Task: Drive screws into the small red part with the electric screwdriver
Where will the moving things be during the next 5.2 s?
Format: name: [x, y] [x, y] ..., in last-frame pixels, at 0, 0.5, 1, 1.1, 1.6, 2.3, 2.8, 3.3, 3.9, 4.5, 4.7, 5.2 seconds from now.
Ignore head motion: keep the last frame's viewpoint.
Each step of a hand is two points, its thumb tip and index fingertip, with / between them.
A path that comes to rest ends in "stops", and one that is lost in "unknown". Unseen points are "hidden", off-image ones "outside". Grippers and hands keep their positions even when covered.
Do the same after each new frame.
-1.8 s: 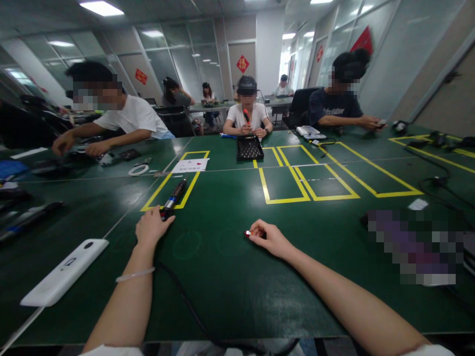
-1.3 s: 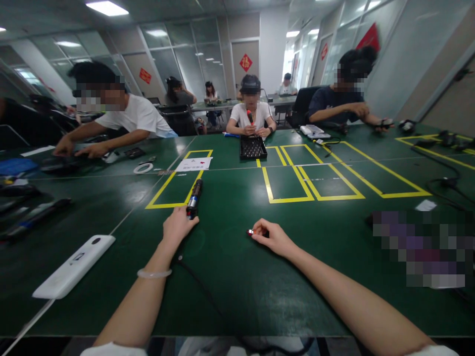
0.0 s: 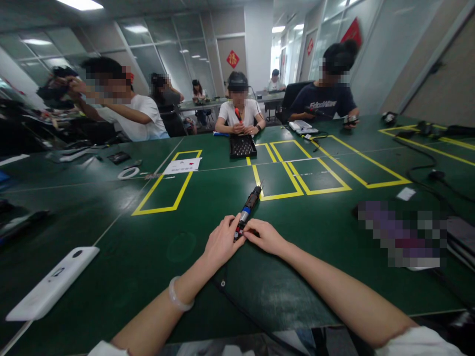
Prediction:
black and blue electric screwdriver: [247, 210] [211, 201] [159, 201] [159, 201] [160, 197] [155, 205] [155, 205] [155, 205] [158, 202] [214, 203] [235, 208] [246, 212]
left hand: [243, 235]/[242, 215] [209, 220]/[203, 205] [160, 216]/[151, 211] [159, 216]/[150, 211] [167, 210]/[162, 208] [242, 236]/[245, 220] [242, 236]/[245, 232] [237, 232]/[240, 229] [163, 220]/[154, 212] [216, 226]/[212, 208] [235, 235]/[234, 213] [243, 241]/[245, 218]

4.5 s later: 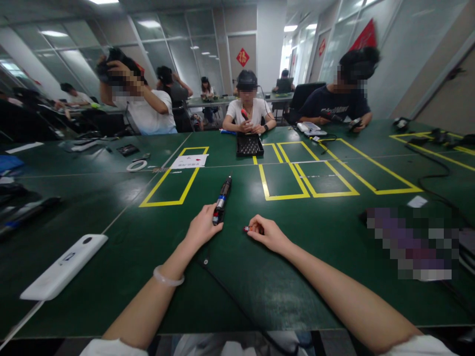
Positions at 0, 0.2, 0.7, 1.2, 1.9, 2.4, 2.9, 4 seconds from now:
black and blue electric screwdriver: [222, 199] [244, 205] [254, 209] [250, 206] [162, 196] [157, 197] stops
left hand: [221, 222]/[219, 204] [240, 232]/[240, 211] [248, 238]/[251, 216] [243, 228]/[243, 209] [164, 210]/[154, 203] [159, 212]/[147, 211] [207, 206]/[210, 206] [250, 232]/[252, 227]

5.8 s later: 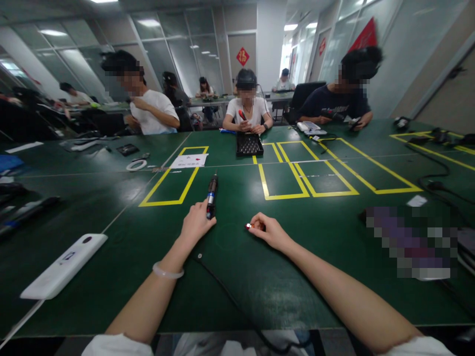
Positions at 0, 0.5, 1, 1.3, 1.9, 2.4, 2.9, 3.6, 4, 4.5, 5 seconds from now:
black and blue electric screwdriver: [212, 196] [249, 208] [251, 207] [251, 206] [187, 193] [168, 196] [170, 194] [167, 198] stops
left hand: [214, 217]/[209, 201] [243, 235]/[248, 212] [249, 233]/[247, 213] [249, 229]/[248, 210] [188, 209]/[182, 196] [168, 212]/[161, 208] [167, 204]/[162, 205] [246, 233]/[251, 219] [248, 230]/[248, 226] [249, 231]/[248, 229] [197, 206]/[190, 194]

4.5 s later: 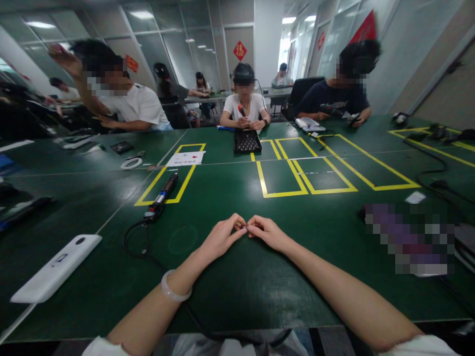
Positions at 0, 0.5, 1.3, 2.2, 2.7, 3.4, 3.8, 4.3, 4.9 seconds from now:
black and blue electric screwdriver: [161, 198] [161, 198] [204, 195] [248, 206] [247, 205] [183, 194] [164, 195] [167, 192] [168, 195]
left hand: [247, 230]/[246, 228] [194, 205]/[186, 193] [207, 215]/[200, 203] [245, 234]/[246, 211] [247, 231]/[248, 209] [183, 210]/[179, 196] [162, 211]/[156, 200] [172, 202]/[169, 201] [246, 232]/[250, 219]

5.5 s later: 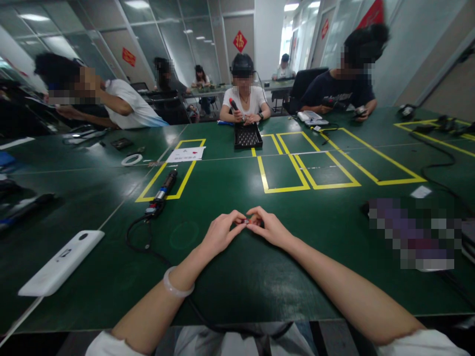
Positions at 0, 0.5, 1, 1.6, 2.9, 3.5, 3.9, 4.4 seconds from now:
black and blue electric screwdriver: [162, 194] [162, 194] [168, 192] [228, 198] [240, 200] [166, 189] [158, 192] [158, 191]
left hand: [245, 226]/[246, 222] [185, 198]/[174, 185] [176, 208]/[167, 199] [232, 223]/[229, 203] [237, 224]/[238, 203] [169, 206]/[162, 195] [162, 205]/[155, 203] [173, 196]/[173, 194]
right hand: [248, 226]/[247, 219] [251, 226]/[249, 222] [250, 226]/[248, 223] [249, 225]/[250, 222] [252, 225]/[248, 223] [251, 227]/[248, 228] stops

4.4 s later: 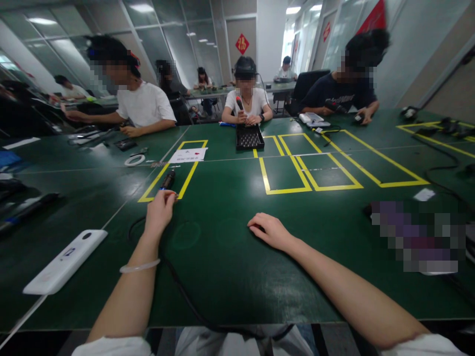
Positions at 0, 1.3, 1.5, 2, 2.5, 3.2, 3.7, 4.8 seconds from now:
black and blue electric screwdriver: [167, 184] [167, 184] [167, 184] [163, 191] [189, 192] [248, 203] [249, 202] [222, 192]
left hand: [176, 196]/[176, 194] [244, 224]/[245, 223] [205, 201]/[203, 194] [169, 208]/[160, 200] [196, 210]/[188, 199] [244, 231]/[245, 211] [245, 231]/[246, 211] [221, 212]/[216, 197]

